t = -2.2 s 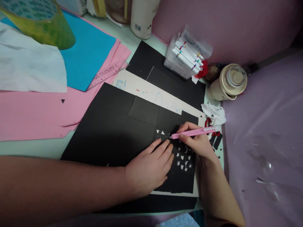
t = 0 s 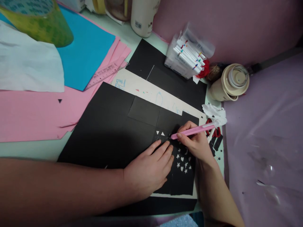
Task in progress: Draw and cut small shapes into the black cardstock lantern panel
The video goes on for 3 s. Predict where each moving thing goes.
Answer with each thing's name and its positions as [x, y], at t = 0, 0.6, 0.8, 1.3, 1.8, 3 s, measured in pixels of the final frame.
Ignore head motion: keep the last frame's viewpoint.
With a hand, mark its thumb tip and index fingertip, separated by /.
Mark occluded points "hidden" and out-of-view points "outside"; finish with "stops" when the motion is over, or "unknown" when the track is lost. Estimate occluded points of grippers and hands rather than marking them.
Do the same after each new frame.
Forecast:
pink pen-style craft knife: [193, 131] [194, 129] [194, 128] [194, 128] [199, 128] [203, 143]
left hand: [170, 178]/[173, 156] [170, 178]/[173, 157] [170, 178]/[173, 157] [169, 178]/[173, 156] [167, 177]/[173, 157] [174, 127]/[175, 112]
right hand: [177, 133]/[181, 135] [177, 131]/[182, 133] [178, 130]/[182, 132] [177, 129]/[182, 132] [187, 127]/[190, 130] [185, 138]/[187, 142]

